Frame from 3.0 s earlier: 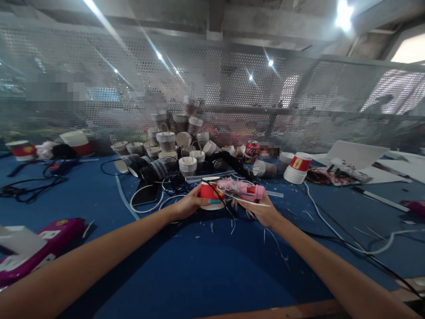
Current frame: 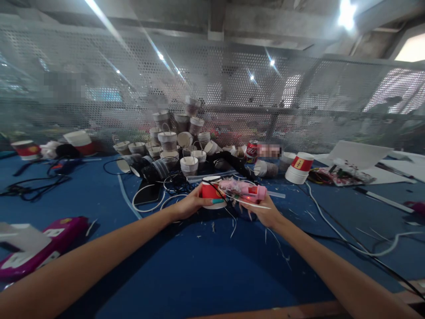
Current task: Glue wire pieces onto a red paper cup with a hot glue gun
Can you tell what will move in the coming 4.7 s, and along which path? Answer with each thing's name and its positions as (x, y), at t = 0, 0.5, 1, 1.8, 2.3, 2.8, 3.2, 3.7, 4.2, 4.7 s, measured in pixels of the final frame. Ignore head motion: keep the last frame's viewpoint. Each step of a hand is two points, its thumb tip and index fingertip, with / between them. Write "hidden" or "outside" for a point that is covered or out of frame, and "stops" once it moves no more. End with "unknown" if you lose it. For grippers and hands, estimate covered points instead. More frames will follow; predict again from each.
pink hot glue gun: hidden (248, 190) (256, 189) (265, 187) (278, 197) stops
left hand: (215, 203)/(217, 187) (213, 200)/(217, 187) (212, 199)/(216, 184) (218, 202)/(211, 182) (219, 206)/(214, 184) (217, 206)/(214, 182) (217, 205)/(214, 184) (215, 205)/(214, 184) (215, 205)/(215, 183) (213, 200)/(212, 180)

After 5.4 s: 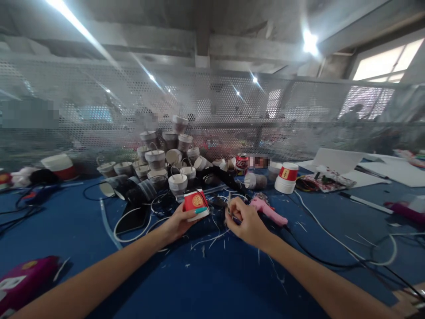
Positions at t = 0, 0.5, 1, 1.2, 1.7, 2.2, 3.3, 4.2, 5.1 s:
red paper cup: (196, 204) (197, 205) (198, 205) (198, 206) (200, 207) (200, 206) (205, 213) stops
pink hot glue gun: (267, 210) (267, 210) (267, 210) (267, 210) (267, 210) hidden hidden (236, 226) (236, 218)
thin black wire: (205, 200) (207, 202) (206, 202) (206, 203) (207, 204) (206, 204) (206, 210) stops
left hand: (198, 212)/(200, 196) (201, 213)/(203, 202) (200, 213)/(203, 202) (201, 214)/(203, 201) (201, 216)/(204, 202) (200, 215)/(204, 201) (208, 225)/(208, 206) stops
right hand: (229, 215)/(232, 214) (234, 211)/(232, 212) (236, 207)/(242, 210) (236, 216)/(240, 221) unknown

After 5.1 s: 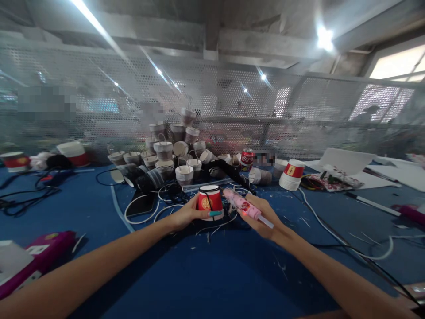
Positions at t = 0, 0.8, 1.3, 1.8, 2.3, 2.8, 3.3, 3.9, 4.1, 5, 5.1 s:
red paper cup: (210, 201) (211, 197) (208, 196) (209, 197) (208, 196) (194, 173) (190, 174) (203, 193) (204, 194) stops
pink hot glue gun: (243, 205) (271, 205) stops
thin black wire: (210, 200) (217, 195) (216, 194) (217, 194) (217, 193) (209, 168) (206, 173) (214, 188) (214, 188) (211, 186) (211, 185)
left hand: (213, 214)/(214, 196) (214, 212)/(210, 191) (216, 212)/(209, 193) (215, 214)/(209, 192) (215, 216)/(207, 188) (204, 186)/(196, 168) (193, 179)/(194, 172) (206, 201)/(207, 191) (208, 204)/(208, 190) (208, 213)/(207, 192) (207, 213)/(206, 190)
right hand: (242, 209)/(251, 212) (251, 216)/(242, 193) (243, 235)/(228, 217) (245, 221)/(237, 207) (221, 208)/(225, 195) (237, 181)/(234, 186) (249, 181)/(246, 177) (242, 185)/(236, 200) (243, 188)/(226, 183) (234, 192)/(234, 197) (238, 196)/(236, 197)

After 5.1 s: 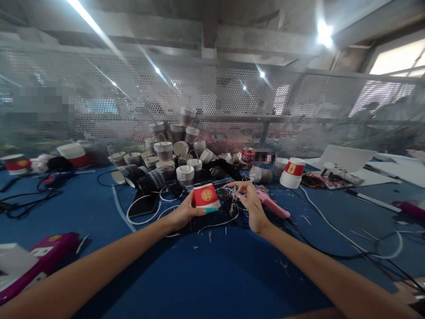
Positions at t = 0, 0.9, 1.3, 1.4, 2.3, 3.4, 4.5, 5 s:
pink hot glue gun: (271, 204) (271, 204) (271, 204) (271, 204) (271, 204) (271, 204) (262, 183) (242, 188)
thin black wire: (212, 184) (205, 187) (205, 186) (204, 188) (205, 191) (205, 188) (199, 183) (207, 187)
left hand: (209, 212)/(208, 190) (209, 213)/(212, 195) (207, 209)/(208, 192) (208, 209)/(210, 194) (203, 213)/(211, 196) (208, 210)/(211, 198) (206, 203)/(200, 187) (206, 203)/(207, 189)

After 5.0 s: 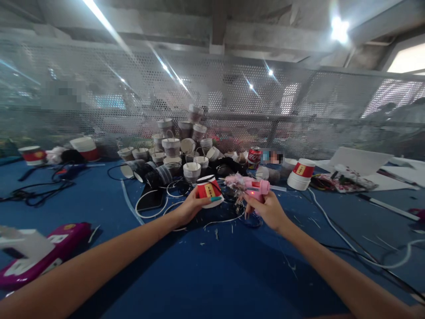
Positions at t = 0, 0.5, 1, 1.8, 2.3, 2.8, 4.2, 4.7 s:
pink hot glue gun: (251, 186) (251, 188) (250, 190) (248, 191) (250, 188) (264, 191) (276, 205) (276, 205)
left hand: (213, 200)/(213, 186) (216, 205)/(216, 191) (215, 204)/(216, 189) (215, 204)/(217, 191) (213, 206)/(216, 192) (215, 205)/(214, 191) (218, 211)/(216, 189) (215, 209)/(216, 190)

